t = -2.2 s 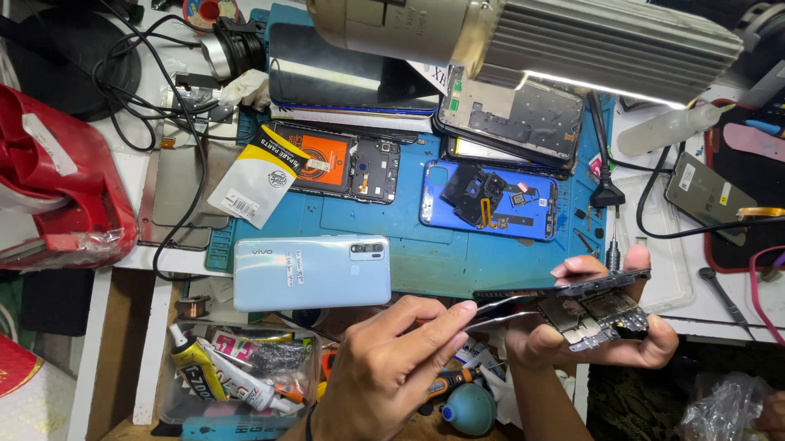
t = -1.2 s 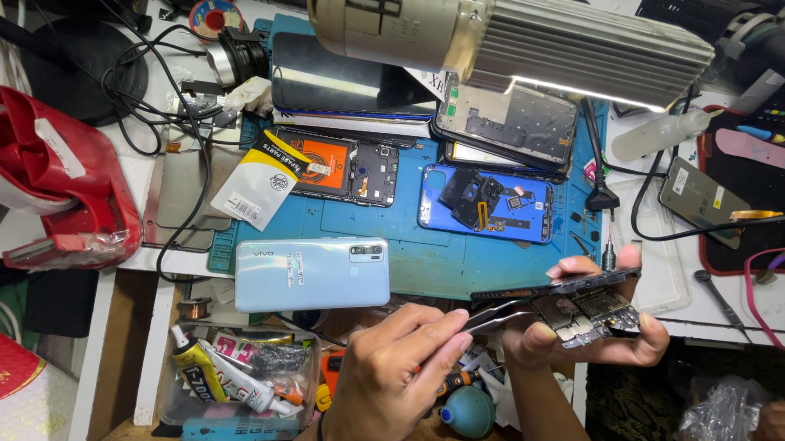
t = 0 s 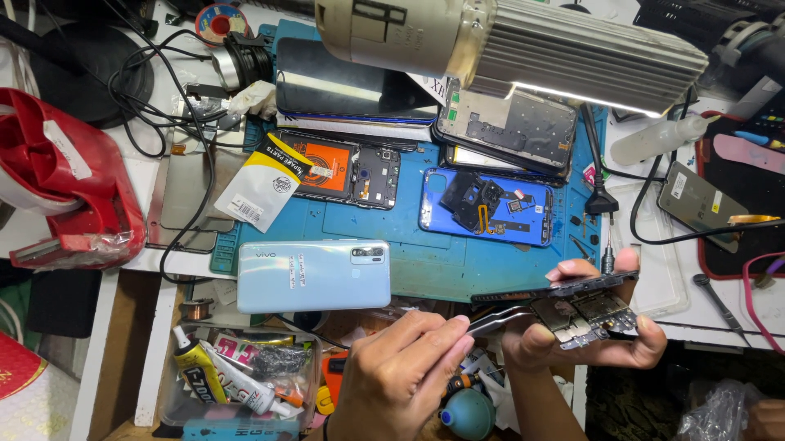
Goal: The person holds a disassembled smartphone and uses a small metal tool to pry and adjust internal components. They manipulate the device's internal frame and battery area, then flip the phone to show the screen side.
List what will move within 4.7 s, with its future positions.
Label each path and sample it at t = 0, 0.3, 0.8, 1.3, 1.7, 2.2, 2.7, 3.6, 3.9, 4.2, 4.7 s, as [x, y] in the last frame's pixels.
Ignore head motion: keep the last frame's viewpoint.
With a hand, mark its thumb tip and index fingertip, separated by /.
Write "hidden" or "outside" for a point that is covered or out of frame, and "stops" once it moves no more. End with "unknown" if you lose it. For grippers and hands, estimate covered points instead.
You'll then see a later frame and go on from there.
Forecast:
disassembled black Redmi smartphone: [564, 304] [565, 304] [564, 304] [565, 304] [564, 304] [564, 305] [564, 304] [573, 312] [573, 308] [580, 308] [606, 318]
metal tweezers: [486, 321] [486, 321] [485, 321] [486, 321] [485, 322] [480, 323] [396, 354] [371, 356] [364, 356] stops
left hand: [466, 338]/[465, 324] [464, 337]/[464, 325] [464, 339]/[463, 321] [464, 339]/[464, 326] [463, 338]/[464, 326] [461, 346]/[455, 317] [396, 365]/[397, 346] [486, 339]/[495, 264] [527, 336]/[547, 223] [528, 330]/[571, 223] [553, 351]/[611, 240]
right hand: [548, 333]/[633, 325] [547, 331]/[634, 326] [546, 329]/[633, 324] [545, 332]/[633, 325] [544, 332]/[632, 324] [546, 334]/[634, 326] [543, 333]/[635, 324] [550, 348]/[641, 327] [549, 358]/[660, 330] [553, 361]/[665, 333] [597, 367]/[698, 320]

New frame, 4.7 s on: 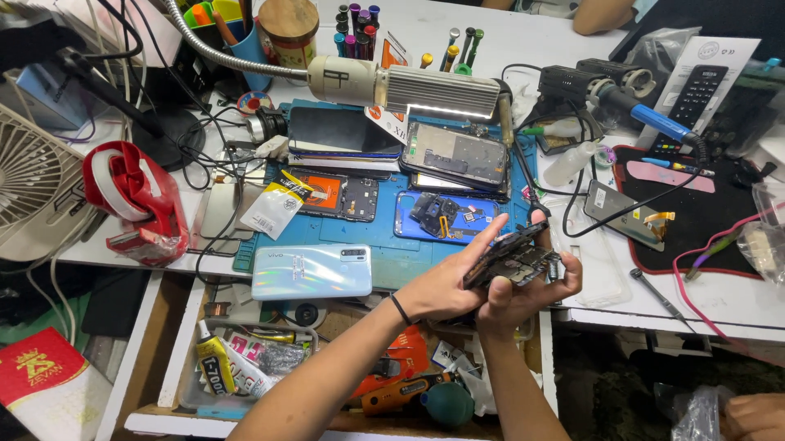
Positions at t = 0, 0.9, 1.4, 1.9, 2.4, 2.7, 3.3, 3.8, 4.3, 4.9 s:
disassembled black Redmi smartphone: [510, 257] [514, 284] [539, 316] [499, 296] [471, 285] [468, 291] [464, 294] [493, 322] [524, 339] [511, 343]
left hand: [483, 291]/[510, 208] [531, 337]/[454, 235] [527, 376]/[426, 273] [497, 355]/[461, 246] [478, 331]/[449, 250] [479, 336]/[435, 252] [484, 345]/[426, 250] [476, 348]/[437, 261] [436, 377]/[435, 287] [428, 395]/[428, 296]
right hand: [498, 280]/[568, 251] [529, 275]/[493, 223] [534, 286]/[493, 227] [545, 309]/[496, 233] [518, 279]/[502, 251] [492, 283]/[498, 261] [479, 299]/[486, 262] [540, 310]/[481, 261] [583, 329]/[500, 268] [569, 337]/[488, 274]

